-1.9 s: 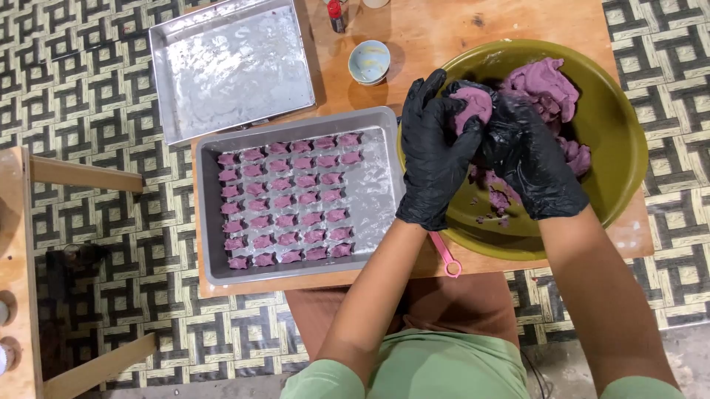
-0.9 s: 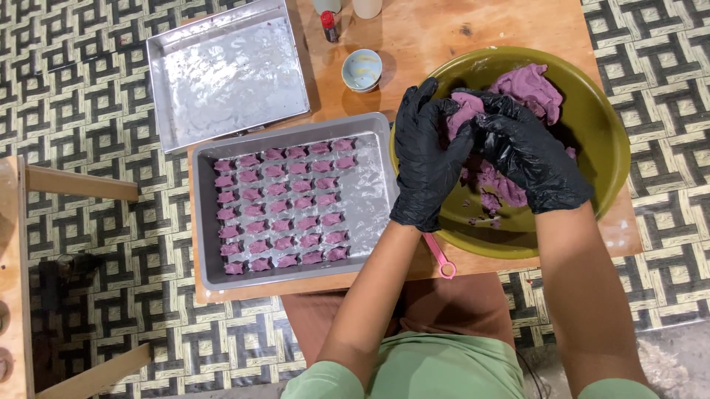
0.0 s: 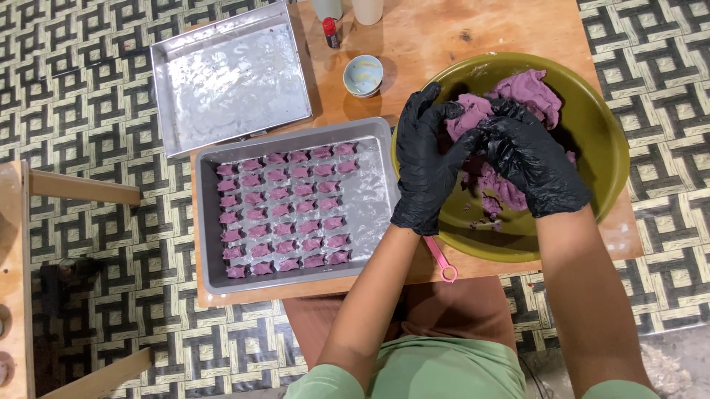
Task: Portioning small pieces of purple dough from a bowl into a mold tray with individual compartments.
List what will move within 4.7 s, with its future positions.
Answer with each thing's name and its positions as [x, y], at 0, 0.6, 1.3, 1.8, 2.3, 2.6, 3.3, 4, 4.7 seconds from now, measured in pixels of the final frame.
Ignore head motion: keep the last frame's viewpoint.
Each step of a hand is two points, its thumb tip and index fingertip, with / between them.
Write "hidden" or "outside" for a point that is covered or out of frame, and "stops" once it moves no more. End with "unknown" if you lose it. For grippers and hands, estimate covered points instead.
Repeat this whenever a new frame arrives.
small metal cookie cutter: hidden [462, 115] [465, 113] [463, 113] [456, 121] [452, 124] [450, 122] [484, 132] [482, 144]
small cut purple dough shape: hidden hidden hidden hidden hidden [452, 124] [450, 122] [484, 132] [482, 144]
left hand: [448, 124]/[440, 80] [476, 127]/[456, 104] [464, 121]/[448, 105] [479, 131]/[446, 100] [462, 121]/[442, 97] [461, 135]/[434, 95] [462, 132]/[434, 108] [484, 149]/[467, 106] [488, 156]/[483, 128]
right hand: [492, 127]/[488, 111] [502, 108]/[485, 104] [502, 101]/[490, 104] [489, 126]/[494, 100] [504, 108]/[506, 86] [524, 88]/[529, 70] [533, 178]/[535, 146] [506, 128]/[502, 118] [487, 133]/[491, 124]

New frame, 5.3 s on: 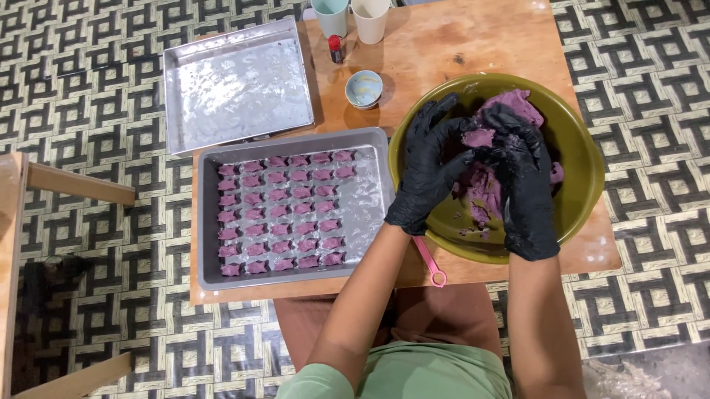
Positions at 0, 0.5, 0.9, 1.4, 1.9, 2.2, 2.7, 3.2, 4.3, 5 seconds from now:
small metal cookie cutter: [478, 137] [360, 200] [321, 204] [325, 190] [328, 190] [329, 191] [326, 192] [330, 193] [286, 174] [286, 173]
small cut purple dough shape: [478, 137] [365, 197] [327, 202] [332, 189] [335, 190] [337, 190] [338, 190] [340, 191] hidden [347, 186]
left hand: [472, 144]/[468, 112] [369, 213]/[355, 187] [330, 213]/[316, 193] [335, 196]/[325, 180] [337, 199]/[327, 181] [338, 198]/[328, 181] [338, 196]/[327, 186] [341, 200]/[327, 187] [295, 181]/[277, 171] [297, 180]/[280, 171]
right hand: [498, 134]/[498, 113] [373, 209]/[375, 169] [325, 213]/[321, 193] [334, 196]/[332, 186] [335, 198]/[331, 189] [339, 198]/[330, 187] [339, 194]/[330, 187] [339, 195]/[330, 186] [351, 210]/[339, 186] [347, 192]/[342, 169]

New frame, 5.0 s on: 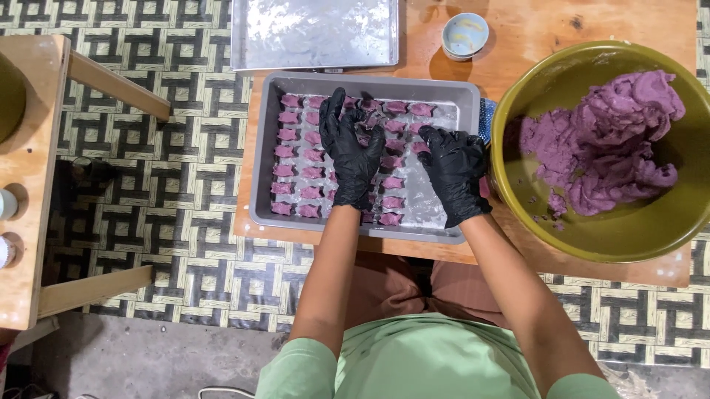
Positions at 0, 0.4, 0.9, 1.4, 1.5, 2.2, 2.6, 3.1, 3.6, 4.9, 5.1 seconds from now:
small metal cookie cutter: [371, 119] [374, 119] [494, 163] [531, 198] [534, 198] [540, 202] [541, 203] [540, 207] [542, 208] [537, 207] [536, 206]
left hand: [380, 128]/[365, 114] [380, 129]/[363, 113] [485, 174]/[482, 146] [539, 205]/[530, 180] [541, 203]/[532, 175] [550, 211]/[541, 184] [546, 213]/[542, 188] stops
right hand: [422, 153]/[425, 126] [415, 181]/[418, 154] [547, 129]/[562, 101] [527, 137]/[534, 124] [528, 140]/[533, 127] [525, 152]/[519, 141] [534, 169]/[524, 160] [514, 171]/[505, 159] [514, 182]/[505, 163] [536, 202]/[525, 177] [522, 208]/[509, 189]

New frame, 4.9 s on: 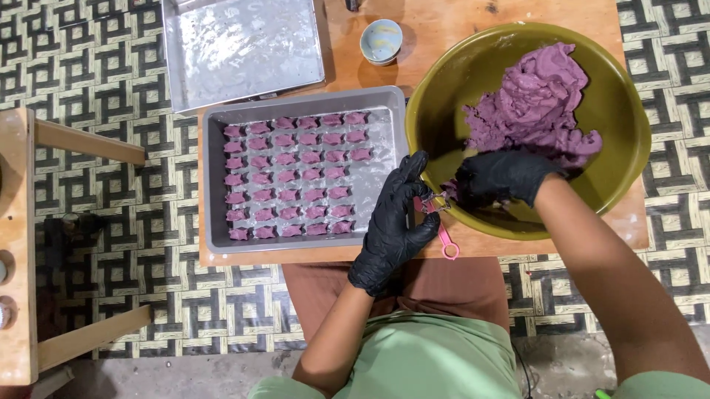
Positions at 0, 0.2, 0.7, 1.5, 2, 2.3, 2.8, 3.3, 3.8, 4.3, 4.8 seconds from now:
small metal cookie cutter: [435, 203] [434, 202] [432, 194] [472, 75] stops
handful of purple dough: [451, 191] [446, 189] [466, 128] [517, 104] [516, 79] [522, 102] [511, 98] [525, 98] [518, 107] [518, 82] [518, 105]
left hand: [439, 210]/[432, 191] [441, 209]/[433, 187] [438, 202]/[424, 181] [468, 92]/[459, 48] [472, 85]/[465, 45] [465, 84]/[462, 47] [466, 92]/[464, 53] [471, 92]/[464, 55] [469, 94]/[467, 58] [464, 87]/[465, 55] [469, 91]/[463, 55]
right hand: [465, 193]/[458, 168] [457, 200]/[447, 182] [472, 129]/[466, 110] [532, 70]/[506, 79] [535, 55]/[522, 60] [539, 69]/[528, 75] [520, 60]/[513, 61] [537, 64]/[522, 71] [534, 58]/[510, 75] [529, 59]/[511, 59] [525, 74]/[505, 60]

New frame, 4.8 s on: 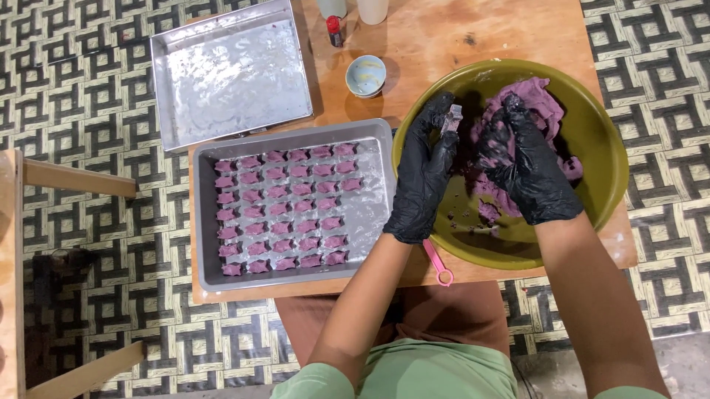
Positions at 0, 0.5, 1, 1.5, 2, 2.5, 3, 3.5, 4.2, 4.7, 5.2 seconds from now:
handful of purple dough: [498, 144] [501, 125] [493, 106] [518, 136] [532, 117] [489, 112] [517, 141] [491, 116] [493, 106] [498, 99] [505, 102]
left hand: [451, 134]/[443, 100] [436, 133]/[445, 103] [455, 132]/[446, 97] [453, 127]/[448, 94] stops
right hand: [503, 116]/[483, 103] [516, 97]/[490, 91] [538, 91]/[510, 101] [540, 86]/[528, 112] [557, 86]/[512, 74] [512, 103]/[491, 113] [531, 91]/[520, 98] [492, 116]/[484, 99] [495, 110]/[483, 102] [500, 105]/[503, 80] [492, 116]/[501, 91]

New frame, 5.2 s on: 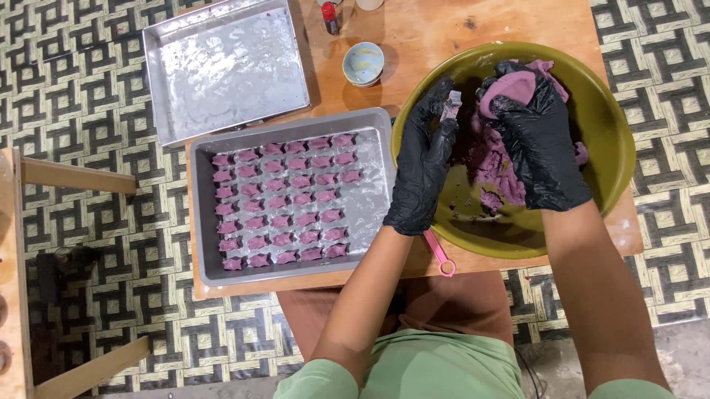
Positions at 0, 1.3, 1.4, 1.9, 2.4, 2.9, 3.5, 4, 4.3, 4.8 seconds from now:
small metal cookie cutter: [451, 106] [454, 108] [456, 110] [475, 113] stops
handful of purple dough: [507, 91] [490, 107] [488, 108] [479, 107] [481, 106] [480, 108] [475, 114] [479, 107] [478, 110] [475, 111]
left hand: [450, 119]/[443, 84] [459, 119]/[449, 88] [461, 122]/[448, 90] [484, 130]/[462, 104] [477, 128]/[459, 95] [483, 125]/[464, 98] [478, 129]/[467, 111] [474, 121]/[467, 97] [475, 123]/[469, 104] [480, 122]/[467, 99]
right hand: [493, 106]/[503, 79] [503, 90]/[501, 87] [502, 91]/[501, 90] [508, 95]/[505, 102] [510, 87]/[500, 91] [515, 93]/[498, 95] [519, 94]/[485, 91] [526, 93]/[507, 94] [526, 97]/[502, 90] [523, 92]/[495, 93]

